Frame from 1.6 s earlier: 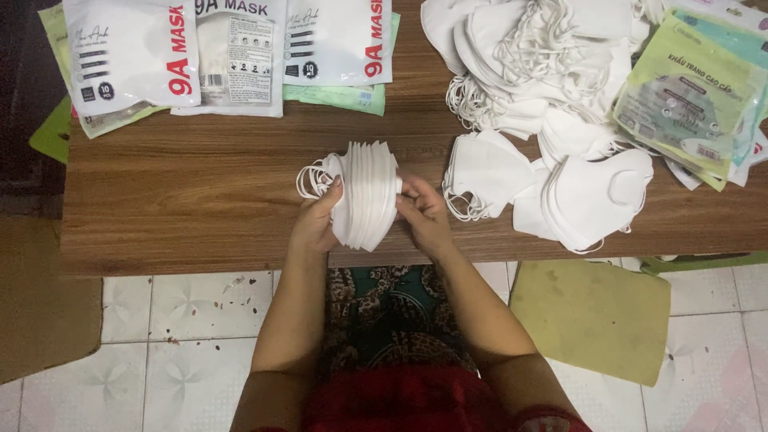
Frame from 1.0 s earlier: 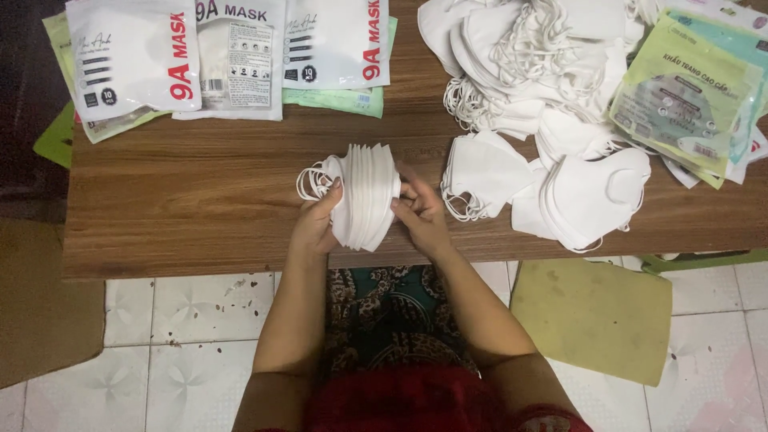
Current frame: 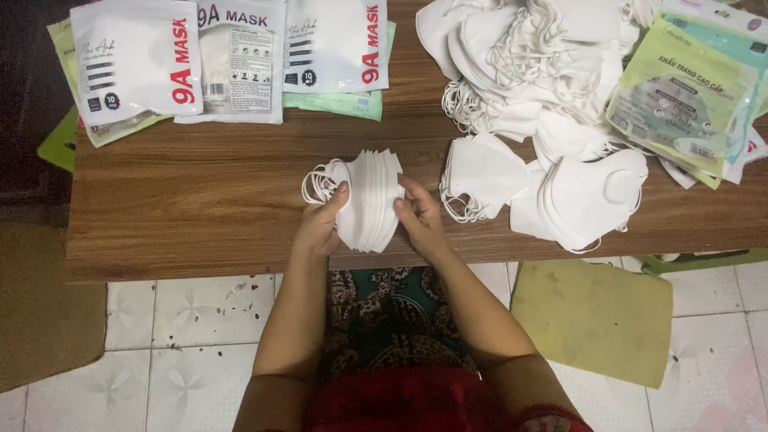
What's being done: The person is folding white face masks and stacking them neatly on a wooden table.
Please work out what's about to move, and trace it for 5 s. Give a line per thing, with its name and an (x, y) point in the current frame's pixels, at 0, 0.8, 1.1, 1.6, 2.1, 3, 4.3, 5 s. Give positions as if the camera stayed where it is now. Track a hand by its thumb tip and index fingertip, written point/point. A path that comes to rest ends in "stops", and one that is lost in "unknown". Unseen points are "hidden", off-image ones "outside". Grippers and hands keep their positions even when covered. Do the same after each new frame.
stack of white folded masks: (366, 200) (370, 201) (370, 201) (370, 201) (371, 201) (374, 224) (380, 234) (284, 185)
left hand: (344, 189)/(350, 178) (348, 189)/(350, 178) (350, 188)/(351, 175) (352, 189)/(351, 175) (351, 189)/(351, 174) (363, 247)/(373, 172) (380, 255)/(372, 220) (303, 202)/(280, 192)
right hand: (403, 198)/(401, 175) (405, 192)/(407, 163) (401, 197)/(399, 171) (404, 195)/(395, 178) (402, 193)/(401, 166) (372, 239)/(371, 189) (400, 252)/(401, 230) (634, 141)/(638, 131)

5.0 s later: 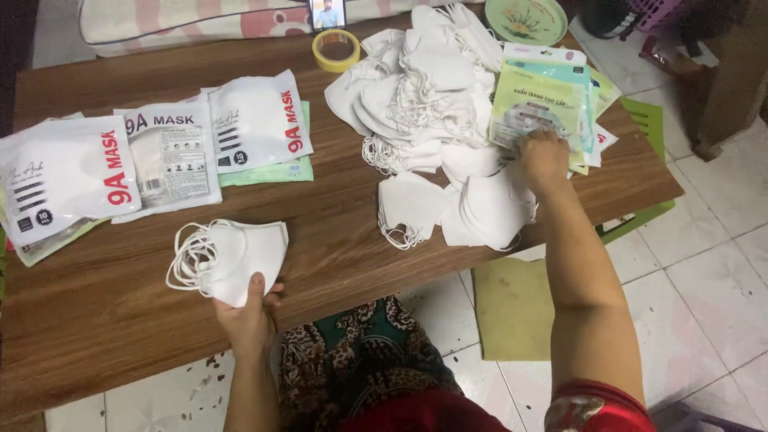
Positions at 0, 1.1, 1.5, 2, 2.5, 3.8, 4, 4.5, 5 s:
stack of white folded masks: (238, 259) (115, 312) (325, 293) (382, 250) (380, 239) (323, 309) (317, 304) (336, 286) (334, 287)
light green mask pouch: (539, 110) (298, 260) (286, 251) (286, 255) (262, 284) (259, 285) (256, 291) (261, 292) (258, 305)
left hand: (259, 270)/(235, 267) (158, 315)/(121, 314) (323, 319)/(309, 285) (344, 314)/(310, 266) (263, 295)/(253, 289) (317, 288)/(311, 275) (319, 283)/(310, 273) (308, 288)/(304, 277) (286, 286)/(286, 281)
right hand: (521, 157)/(521, 148) (270, 276)/(266, 254) (346, 297)/(317, 272) (386, 247)/(394, 220) (387, 237)/(387, 216) (331, 299)/(326, 286) (328, 290)/(327, 276) (341, 278)/(338, 265) (353, 278)/(360, 269)

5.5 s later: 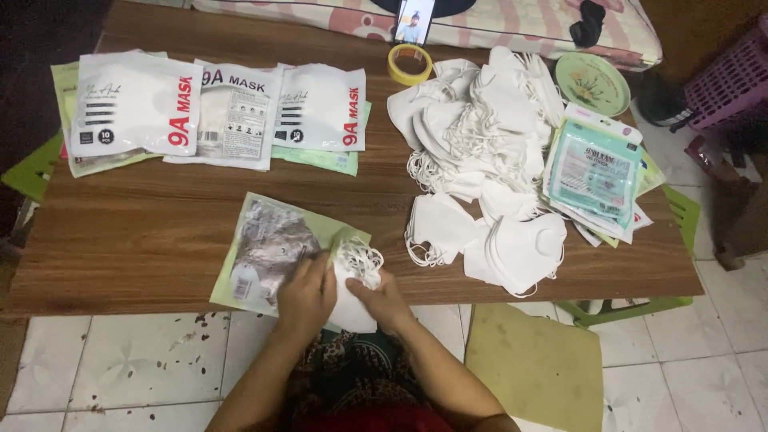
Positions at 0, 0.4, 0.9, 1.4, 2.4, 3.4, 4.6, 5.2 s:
stack of white folded masks: (354, 284) (356, 288) (326, 276) (339, 331) (342, 273) (329, 105) stops
light green mask pouch: (286, 256) (299, 251) (344, 270) (350, 313) (341, 255) (330, 99) stops
left hand: (330, 265)/(331, 254) (340, 280)/(343, 254) (399, 318)/(394, 282) (331, 334)/(317, 274) (287, 253)/(293, 255) (300, 260)/(285, 237) (356, 246)/(357, 233) (356, 247)/(358, 237)
right hand: (347, 279)/(349, 273) (342, 281)/(348, 274) (337, 316)/(332, 301) (341, 320)/(330, 298) (354, 275)/(358, 266) (345, 167)/(350, 140) (404, 238)/(421, 206) (428, 232)/(448, 203)

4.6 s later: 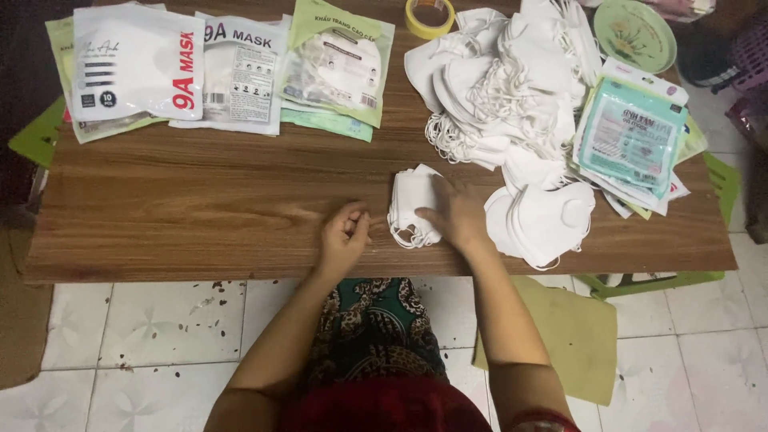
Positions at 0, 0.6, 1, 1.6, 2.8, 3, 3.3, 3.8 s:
white folded mask: (420, 200) (420, 200) (420, 200) (460, 197) (392, 224) stops
left hand: (365, 219)/(367, 206) (365, 220)/(367, 211) (365, 220)/(368, 210) (365, 218)/(368, 209) (345, 211)/(356, 201) stops
right hand: (415, 211)/(434, 177) (441, 205)/(463, 174) (441, 208)/(459, 181) (444, 206)/(457, 169) (443, 205)/(457, 176) (439, 203)/(459, 168) (439, 204)/(456, 171) (443, 205)/(457, 177)

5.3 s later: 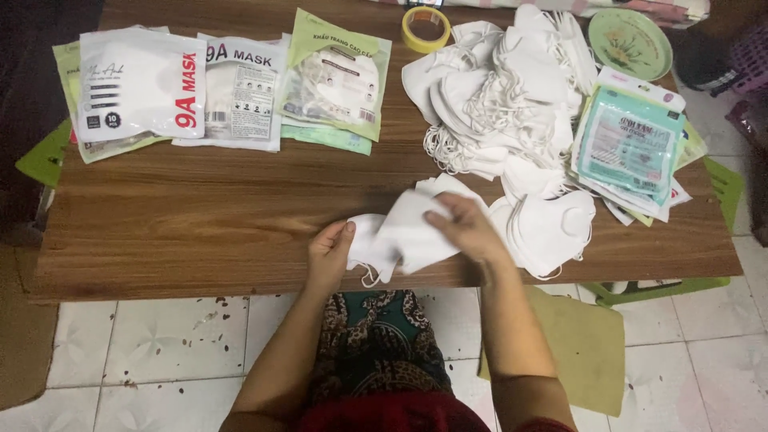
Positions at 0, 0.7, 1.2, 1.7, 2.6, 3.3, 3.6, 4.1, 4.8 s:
white folded mask: (420, 230) (379, 248) (381, 247) (376, 242) hidden hidden hidden hidden hidden
white folded mask: (456, 192) (456, 192) (456, 192) (456, 192) (376, 244) (378, 244) (379, 239) (384, 241) hidden
white folded mask: hidden hidden hidden hidden (443, 204) (443, 204) (438, 204) (441, 208) (378, 257)
left hand: (349, 224)/(356, 220) (349, 224)/(363, 228) (355, 232)/(361, 227) (345, 226)/(350, 224) (345, 226)/(358, 224) (346, 228)/(354, 220) (346, 229)/(340, 206) (356, 236)/(359, 223) (357, 231)/(365, 229)
right hand: (422, 220)/(420, 214) (379, 228)/(382, 230) (398, 215)/(404, 205) (434, 214)/(453, 183) (391, 223)/(393, 218) (442, 201)/(447, 187) (440, 211)/(459, 183) (462, 192)/(465, 187) (372, 234)/(374, 225)

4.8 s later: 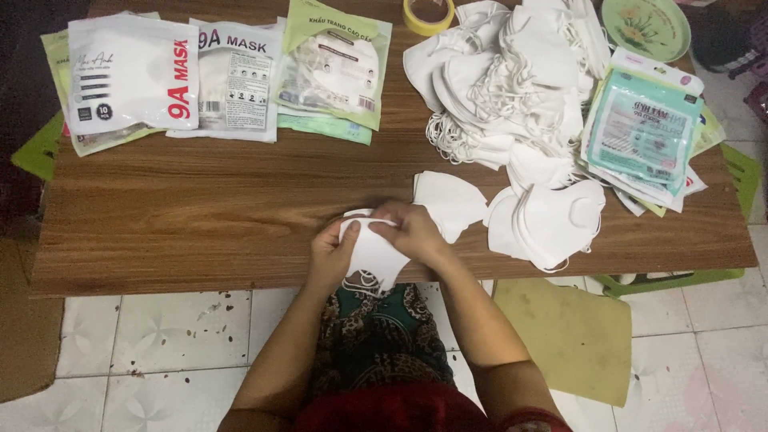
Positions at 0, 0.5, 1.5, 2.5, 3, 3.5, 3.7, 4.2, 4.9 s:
white folded mask: (451, 200) (451, 200) (451, 200) (381, 241) (380, 245) (382, 240) (382, 239) (362, 232) hidden
white folded mask: hidden hidden hidden (443, 200) (443, 200) (443, 200) (434, 203) (403, 242) (384, 243)
left hand: (355, 223)/(364, 221) (364, 223)/(365, 224) (348, 218)/(358, 217) (346, 217)/(358, 221) (355, 222)/(362, 222) (346, 220)/(354, 219) (347, 220)/(347, 204) (357, 228)/(361, 217) (350, 222)/(357, 221)
right hand: (371, 226)/(373, 217) (439, 207)/(457, 173) (439, 205)/(458, 177) (391, 226)/(397, 224) (386, 226)/(391, 218) (446, 202)/(462, 180) (452, 196)/(459, 179) (420, 224)/(425, 214) (444, 193)/(458, 177)

